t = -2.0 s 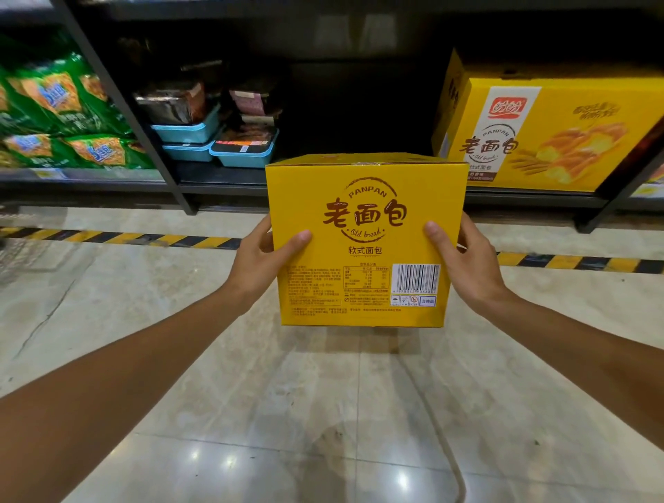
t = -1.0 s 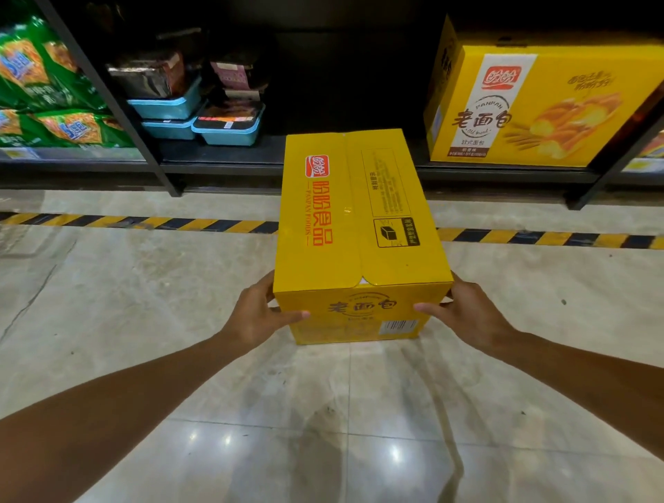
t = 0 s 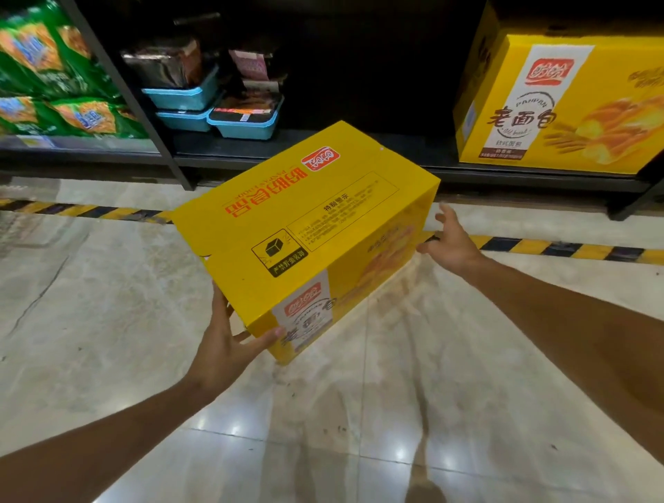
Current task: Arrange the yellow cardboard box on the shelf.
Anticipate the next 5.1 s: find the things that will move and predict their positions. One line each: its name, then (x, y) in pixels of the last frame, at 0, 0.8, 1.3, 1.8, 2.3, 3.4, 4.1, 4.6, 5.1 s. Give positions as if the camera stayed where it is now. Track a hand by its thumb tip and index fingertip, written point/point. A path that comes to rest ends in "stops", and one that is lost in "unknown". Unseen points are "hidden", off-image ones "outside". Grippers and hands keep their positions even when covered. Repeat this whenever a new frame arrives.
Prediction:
yellow cardboard bread box: (313, 239) (364, 244) (379, 247) (382, 238) (382, 226) (384, 262) (350, 254) (333, 264) (345, 259)
left hand: (282, 330)/(234, 270) (275, 295)/(266, 260) (287, 285)/(271, 254) (278, 230)/(267, 203) (278, 216)/(265, 198) (272, 304)/(262, 257) (323, 328)/(272, 271) (374, 377)/(285, 297) (337, 371)/(281, 281)
right hand: (412, 246)/(438, 204) (468, 298)/(496, 264) (470, 285)/(482, 269) (501, 214)/(503, 208) (498, 200)/(495, 193) (498, 295)/(503, 252) (417, 361)/(442, 283) (441, 333)/(421, 308) (440, 302)/(448, 269)

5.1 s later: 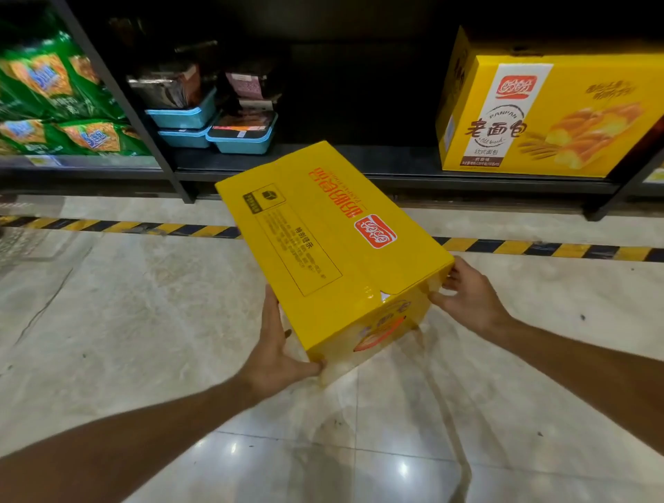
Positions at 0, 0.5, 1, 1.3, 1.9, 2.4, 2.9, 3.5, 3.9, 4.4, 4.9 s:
yellow cardboard bread box: (336, 259) (350, 258) (354, 249) (342, 230) (341, 229) (344, 238) (360, 253) (298, 245) (294, 241) (309, 230) (354, 226)
left hand: (330, 362)/(277, 281) (311, 349)/(287, 288) (294, 299)/(274, 261) (269, 225)/(257, 206) (272, 225)/(268, 209) (280, 249)/(268, 223) (315, 338)/(297, 286) (271, 348)/(218, 284) (263, 325)/(222, 288) (235, 294)/(225, 253) (283, 245)/(273, 219)
right hand: (425, 296)/(431, 266) (396, 340)/(414, 288) (416, 280)/(421, 250) (413, 207)/(419, 196) (419, 208)/(410, 190) (418, 232)/(414, 209) (431, 321)/(424, 281) (311, 372)/(299, 306) (392, 210)/(402, 201) (400, 213)/(414, 228) (441, 235)/(464, 203)

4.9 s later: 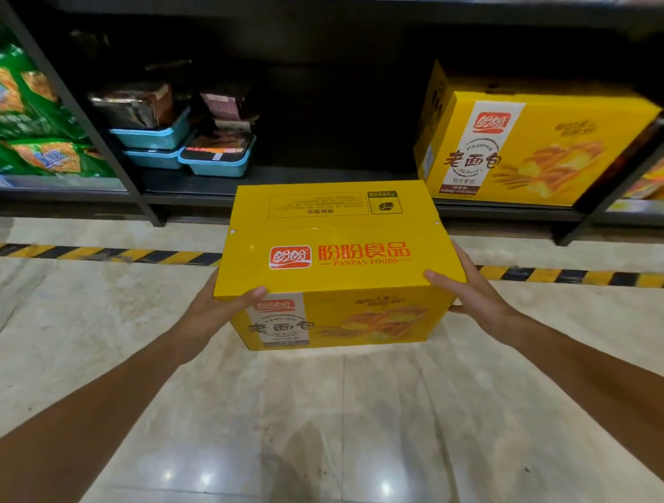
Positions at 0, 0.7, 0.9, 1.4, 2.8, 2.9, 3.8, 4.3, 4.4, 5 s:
yellow cardboard bread box: (339, 264) (340, 266) (339, 266) (343, 207) (343, 146) (343, 144) (350, 121) (344, 126) stops
left hand: (264, 293)/(252, 256) (269, 291)/(233, 240) (268, 289)/(233, 240) (251, 209)/(227, 164) (302, 181)/(292, 131) (303, 177)/(293, 123) (307, 157)/(309, 87) (307, 149)/(312, 83) (316, 150)/(326, 85) (479, 146)/(479, 92)
right hand: (427, 273)/(447, 238) (420, 280)/(443, 238) (419, 295)/(438, 239) (435, 227)/(448, 178) (388, 195)/(406, 133) (386, 192)/(406, 124) (396, 160)/(401, 87) (397, 148)/(399, 82) (410, 141)/(412, 77) (624, 160)/(637, 114)

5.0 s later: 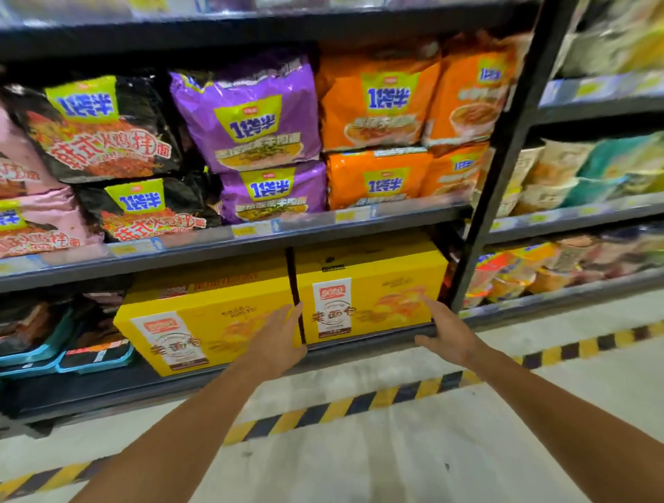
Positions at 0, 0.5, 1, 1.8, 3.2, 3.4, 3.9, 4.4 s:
yellow cardboard bread box: (368, 288) (368, 288) (373, 285) (391, 319) (403, 444) (403, 448) (406, 469) (406, 467)
left hand: (307, 346)/(300, 298) (318, 312)/(296, 277) (326, 308)/(293, 291) (326, 368)/(313, 339) outside/(316, 496) outside/(316, 489) outside outside
right hand: (413, 338)/(416, 295) (422, 306)/(447, 271) (415, 281)/(446, 264) (450, 327)/(465, 311) (489, 481)/(508, 460) (496, 495)/(484, 439) outside/(491, 463) outside/(493, 465)

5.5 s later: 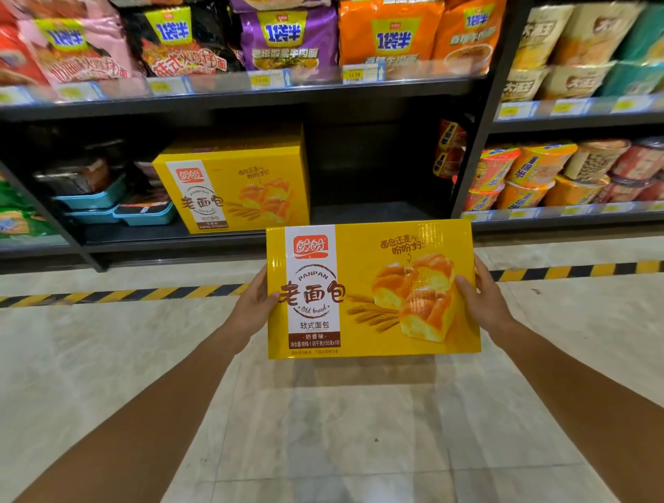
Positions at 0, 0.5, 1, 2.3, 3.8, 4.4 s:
yellow cardboard bread box: (373, 289) (373, 290) (375, 343) (368, 292) (362, 280) (363, 283)
left hand: (280, 289)/(271, 261) (279, 291)/(270, 263) (271, 398)/(283, 346) (290, 315)/(275, 282) (285, 294)/(277, 276) (294, 321)/(285, 309)
right hand: (458, 273)/(469, 254) (459, 272)/(472, 254) (479, 400)/(467, 328) (444, 291)/(455, 271) (448, 295)/(454, 273) (425, 311)/(442, 297)

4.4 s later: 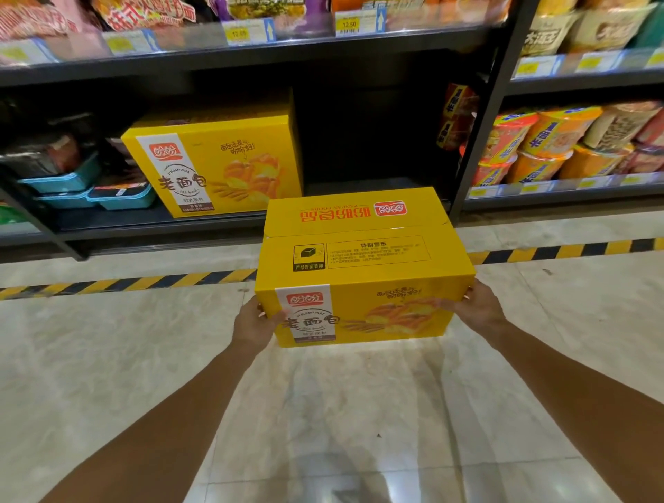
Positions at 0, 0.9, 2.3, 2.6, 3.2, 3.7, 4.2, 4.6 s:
yellow cardboard bread box: (362, 270) (367, 277) (363, 294) (364, 289) (363, 287) (371, 339) (371, 336) (372, 295)
left hand: (287, 314)/(277, 299) (269, 287)/(257, 260) (274, 281)/(257, 250) (268, 280)/(259, 253) (268, 278)/(258, 257) (278, 344)/(272, 322) (284, 293)/(280, 297) (281, 280)/(265, 265)
right hand: (431, 300)/(450, 282) (450, 281)/(474, 248) (468, 264)/(472, 236) (469, 269)/(475, 235) (471, 264)/(472, 240) (468, 322)/(466, 299) (443, 280)/(451, 286) (456, 266)/(465, 257)

